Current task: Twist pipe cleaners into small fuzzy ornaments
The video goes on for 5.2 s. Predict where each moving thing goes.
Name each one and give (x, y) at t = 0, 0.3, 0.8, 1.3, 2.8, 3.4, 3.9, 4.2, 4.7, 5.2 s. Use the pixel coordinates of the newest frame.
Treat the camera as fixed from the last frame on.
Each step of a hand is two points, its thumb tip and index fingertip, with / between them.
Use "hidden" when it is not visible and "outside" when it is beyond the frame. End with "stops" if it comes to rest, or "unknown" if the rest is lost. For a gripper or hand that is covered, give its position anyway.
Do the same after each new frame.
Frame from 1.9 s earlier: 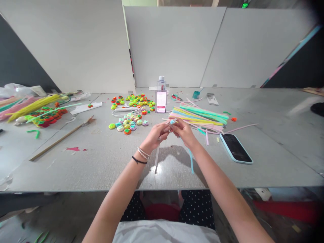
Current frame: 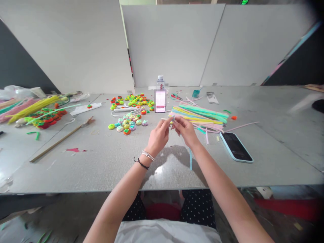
left hand: (167, 129)/(174, 118) (167, 130)/(175, 119) (166, 128)/(172, 115) (167, 126)/(170, 115) (168, 125)/(167, 128) (169, 125)/(172, 125) (166, 130)/(173, 119) (166, 128)/(171, 118) (170, 126)/(171, 118) (168, 124)/(172, 125)

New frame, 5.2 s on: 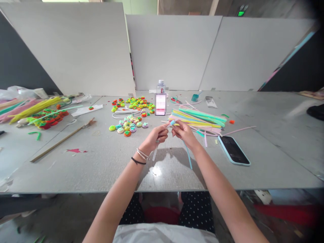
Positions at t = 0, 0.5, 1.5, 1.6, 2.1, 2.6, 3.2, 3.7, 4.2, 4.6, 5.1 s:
left hand: (168, 126)/(172, 127) (168, 127)/(168, 118) (167, 131)/(172, 122) (167, 131)/(172, 121) (166, 131)/(171, 122) (167, 132)/(171, 122) (167, 129)/(170, 121) (166, 127)/(168, 119) (171, 127)/(174, 121) (169, 127)/(174, 120) (171, 130)/(177, 125)
right hand: (173, 126)/(169, 124) (172, 126)/(171, 128) (172, 125)/(170, 127) (171, 125)/(169, 127) (171, 126)/(169, 127) (171, 126)/(168, 127) (170, 126)/(170, 129) (169, 129)/(168, 131) (171, 126)/(170, 127) (171, 128)/(170, 123) (171, 129)/(171, 124)

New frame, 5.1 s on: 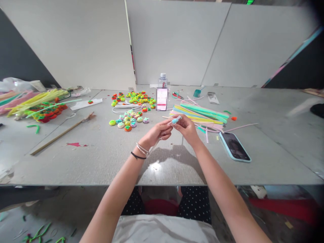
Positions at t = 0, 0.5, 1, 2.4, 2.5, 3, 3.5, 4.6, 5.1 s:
left hand: (173, 125)/(179, 120) (172, 126)/(172, 130) (173, 125)/(175, 118) (171, 121)/(173, 117) (171, 120)/(172, 116) (171, 121)/(175, 120) (170, 122)/(170, 127) (170, 124)/(175, 116) (169, 121)/(173, 116)
right hand: (173, 124)/(173, 119) (172, 126)/(172, 125) (174, 121)/(177, 124) (172, 125)/(172, 127) (173, 125)/(171, 127) (173, 122)/(173, 119) (171, 125)/(171, 122) (176, 119)/(175, 122) (174, 120)/(173, 118)

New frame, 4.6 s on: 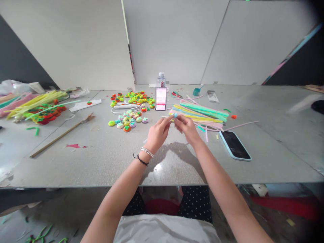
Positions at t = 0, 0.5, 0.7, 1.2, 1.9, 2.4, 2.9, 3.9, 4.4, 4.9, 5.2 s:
left hand: (169, 124)/(173, 115) (168, 121)/(172, 115) (169, 119)/(173, 117) (168, 120)/(171, 121) (168, 124)/(171, 117) (169, 121)/(171, 118) (170, 121)/(169, 127) (170, 125)/(172, 117) (168, 121)/(170, 117) (170, 121)/(169, 127) (171, 121)/(169, 127)

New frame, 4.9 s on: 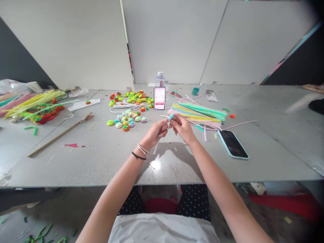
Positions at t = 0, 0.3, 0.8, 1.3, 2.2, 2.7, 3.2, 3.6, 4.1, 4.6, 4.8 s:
left hand: (169, 120)/(168, 126) (169, 120)/(168, 126) (169, 125)/(171, 116) (168, 125)/(172, 116) (168, 120)/(171, 114) (170, 121)/(172, 126) (170, 120)/(170, 128) (169, 122)/(171, 123) (170, 122)/(172, 123) (169, 121)/(168, 120) (170, 120)/(169, 120)

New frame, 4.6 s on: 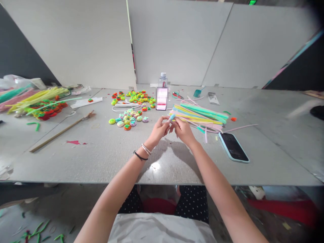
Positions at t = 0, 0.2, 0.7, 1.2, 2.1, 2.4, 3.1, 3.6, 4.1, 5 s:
light blue and pink pipe cleaner ornament with long tails: (172, 117) (172, 117) (170, 118) (167, 116) (167, 117) (168, 118) (170, 118) (173, 123) (172, 123) (175, 124)
left hand: (171, 121)/(171, 120) (172, 120)/(171, 120) (171, 119)/(168, 123) (165, 114)/(163, 125) (170, 118)/(166, 120) (167, 118)/(166, 122) (167, 117)/(162, 123) (172, 121)/(168, 126) (170, 120)/(165, 120) (171, 123)/(167, 123)
right hand: (173, 122)/(168, 120) (171, 122)/(167, 120) (170, 123)/(166, 122) (171, 123)/(166, 126) (170, 126)/(169, 128) (173, 123)/(171, 125) (171, 125)/(170, 125) (175, 119)/(171, 119) stops

